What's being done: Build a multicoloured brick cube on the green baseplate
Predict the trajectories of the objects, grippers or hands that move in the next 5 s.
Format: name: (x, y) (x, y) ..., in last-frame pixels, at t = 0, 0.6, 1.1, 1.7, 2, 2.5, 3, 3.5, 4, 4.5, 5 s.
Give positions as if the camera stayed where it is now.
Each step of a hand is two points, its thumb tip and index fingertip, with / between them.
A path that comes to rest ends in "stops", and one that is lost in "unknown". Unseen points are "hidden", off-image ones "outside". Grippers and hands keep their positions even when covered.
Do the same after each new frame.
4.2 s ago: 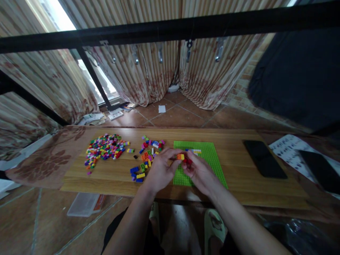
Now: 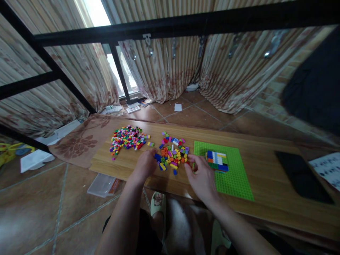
long blue brick: (158, 157) (160, 152) (160, 146) (185, 148) (205, 153) (239, 151) (225, 152) stops
left hand: (154, 160)/(158, 153) (157, 156)/(158, 156) (159, 149)/(159, 149) (180, 152)/(182, 149) (198, 156)/(201, 153) (209, 152)/(214, 145) (207, 157)/(215, 146) (216, 153)/(222, 152) (216, 150)/(219, 156) (217, 150)/(220, 153) (217, 151)/(221, 153)
right hand: (188, 164)/(188, 157) (184, 165)/(180, 159) (201, 164)/(210, 149) (203, 166)/(207, 150) (216, 159)/(216, 146) (238, 154)/(233, 150) (227, 156)/(220, 150) (226, 156)/(219, 149) (225, 153)/(218, 149) stops

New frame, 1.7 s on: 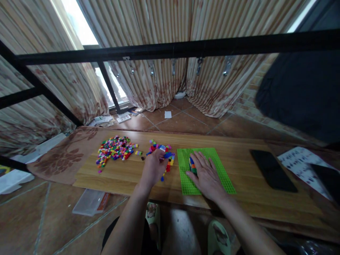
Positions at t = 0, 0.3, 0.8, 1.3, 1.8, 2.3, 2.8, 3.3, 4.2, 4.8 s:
long blue brick: (168, 155) (186, 158) (215, 153) (204, 156) (203, 156) (202, 155) (203, 156) stops
left hand: (166, 159)/(168, 156) (182, 162)/(184, 158) (191, 157)/(196, 150) (191, 161)/(197, 151) (198, 157)/(203, 155) (198, 154)/(201, 160) (199, 154)/(202, 157) (199, 155)/(203, 157) (188, 165)/(194, 164) (185, 159)/(190, 156)
right hand: (188, 171)/(190, 155) (196, 163)/(196, 151) (215, 157)/(213, 153) (208, 159)/(202, 154) (207, 159)/(201, 153) (205, 156)/(200, 154) (205, 157)/(200, 154) (204, 157)/(199, 154) (213, 172)/(202, 152) (206, 160)/(203, 151)

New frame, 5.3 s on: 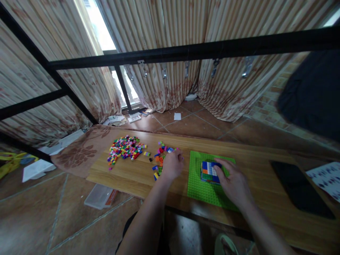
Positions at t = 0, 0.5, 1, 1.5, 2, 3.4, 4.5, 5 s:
red brick: hidden hidden hidden (177, 149) (203, 161) (207, 161) stops
left hand: (180, 157)/(186, 159) (163, 150)/(166, 149) (163, 151)/(161, 148) (178, 153)/(180, 148) (203, 166)/(207, 157) (204, 164)/(207, 160) (205, 165)/(210, 162) (204, 157)/(208, 163)
right hand: (217, 166)/(214, 160) (219, 165)/(216, 161) (220, 166)/(216, 163) (221, 165)/(217, 161) (224, 164)/(219, 160) (224, 166)/(217, 161) (215, 167)/(209, 161) (215, 167)/(209, 161)

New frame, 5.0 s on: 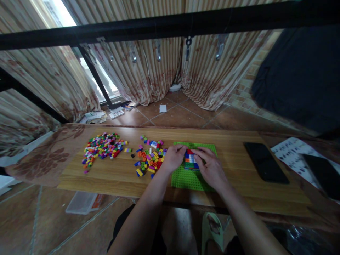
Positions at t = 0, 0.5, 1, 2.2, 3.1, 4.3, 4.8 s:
left hand: (186, 147)/(190, 153) (190, 150)/(192, 153) (190, 149)/(192, 152) (184, 153)/(189, 152) (160, 145)/(161, 147) (183, 148)/(184, 148) (184, 151)/(184, 147)
right hand: (195, 156)/(190, 151) (198, 149)/(195, 146) (194, 149)/(191, 147) (205, 147)/(199, 148) (203, 149)/(198, 150) (207, 145)/(202, 146) (206, 146)/(201, 146)

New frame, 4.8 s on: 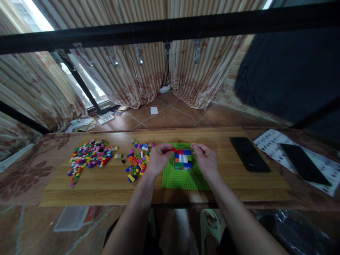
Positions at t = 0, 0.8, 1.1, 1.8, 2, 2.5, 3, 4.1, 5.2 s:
red brick: (174, 149) (185, 153) (191, 155) (189, 156) stops
left hand: (174, 152)/(175, 148) (185, 156)/(188, 149) (179, 152)/(182, 144) (185, 153)/(186, 150) (183, 151)/(185, 149) (186, 153)/(185, 149) (186, 153)/(186, 150) (168, 148)/(171, 147) (140, 150)/(144, 145)
right hand: (194, 145)/(190, 146) (188, 157)/(185, 153) (192, 157)/(189, 156) (191, 157)/(191, 153) (197, 150)/(195, 152) (190, 151)/(190, 152) (190, 152)/(189, 153) (183, 172)/(184, 147) (187, 168)/(181, 148)

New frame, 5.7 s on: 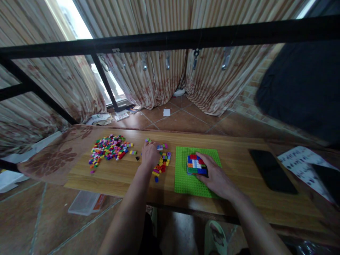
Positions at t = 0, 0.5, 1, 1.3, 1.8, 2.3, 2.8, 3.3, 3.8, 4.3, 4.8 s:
small light blue brick: hidden (158, 147) (189, 154) (195, 159) stops
left hand: (156, 151)/(160, 148) (162, 148)/(162, 149) (193, 159)/(193, 155) (199, 164)/(198, 160) (183, 152)/(183, 151) (191, 160)/(189, 154) (193, 158)/(192, 154) (195, 159)/(193, 157) (195, 159)/(192, 157) (182, 154)/(186, 152) (164, 148)/(166, 150)
right hand: (198, 174)/(195, 153) (198, 174)/(195, 153) (196, 171)/(198, 151) (197, 165)/(196, 158) (199, 163)/(196, 160) (200, 163)/(197, 157) (200, 159)/(200, 153) (199, 159)/(199, 153) (198, 158)/(199, 153) (201, 156)/(199, 154) (206, 154)/(203, 153)

